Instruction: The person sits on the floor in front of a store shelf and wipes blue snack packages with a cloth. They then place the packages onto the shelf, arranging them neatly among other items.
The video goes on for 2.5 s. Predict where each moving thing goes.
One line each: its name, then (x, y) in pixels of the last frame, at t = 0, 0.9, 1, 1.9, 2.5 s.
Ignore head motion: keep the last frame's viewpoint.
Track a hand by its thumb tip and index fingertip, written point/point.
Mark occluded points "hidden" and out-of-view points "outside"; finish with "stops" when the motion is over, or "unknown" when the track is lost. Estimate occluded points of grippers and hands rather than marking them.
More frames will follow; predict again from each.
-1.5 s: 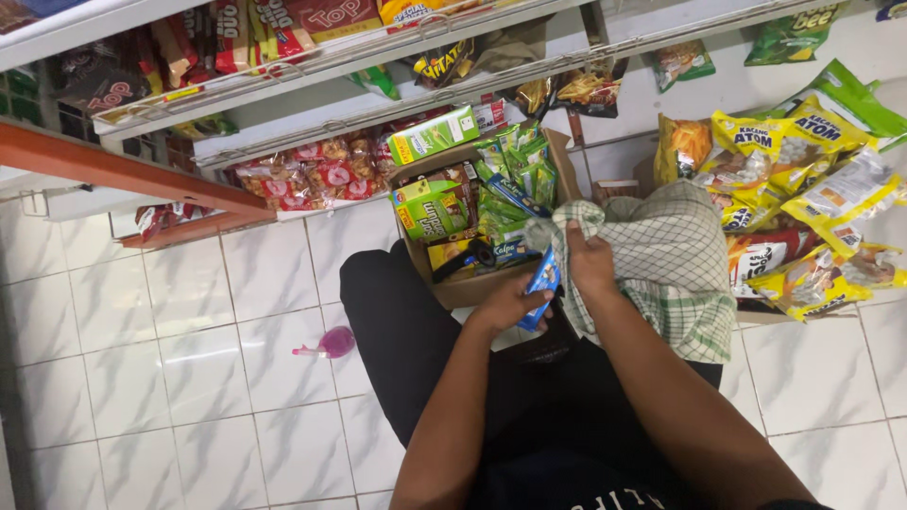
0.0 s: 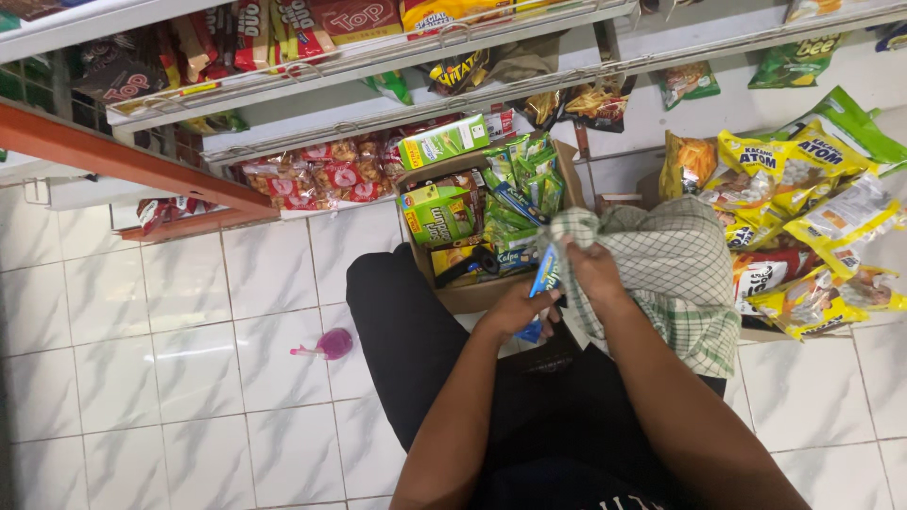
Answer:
blue Kalpa snack package: (541, 290) (536, 287) (533, 294) (515, 257) (446, 250)
left hand: (557, 294)/(558, 301) (548, 284)/(555, 291) (544, 284)/(550, 286) (523, 265)/(527, 271) (451, 250)/(453, 248)
right hand: (569, 240)/(560, 252) (549, 254)/(546, 267) (536, 261)/(539, 273) (540, 259)/(554, 288) (535, 344)/(546, 334)

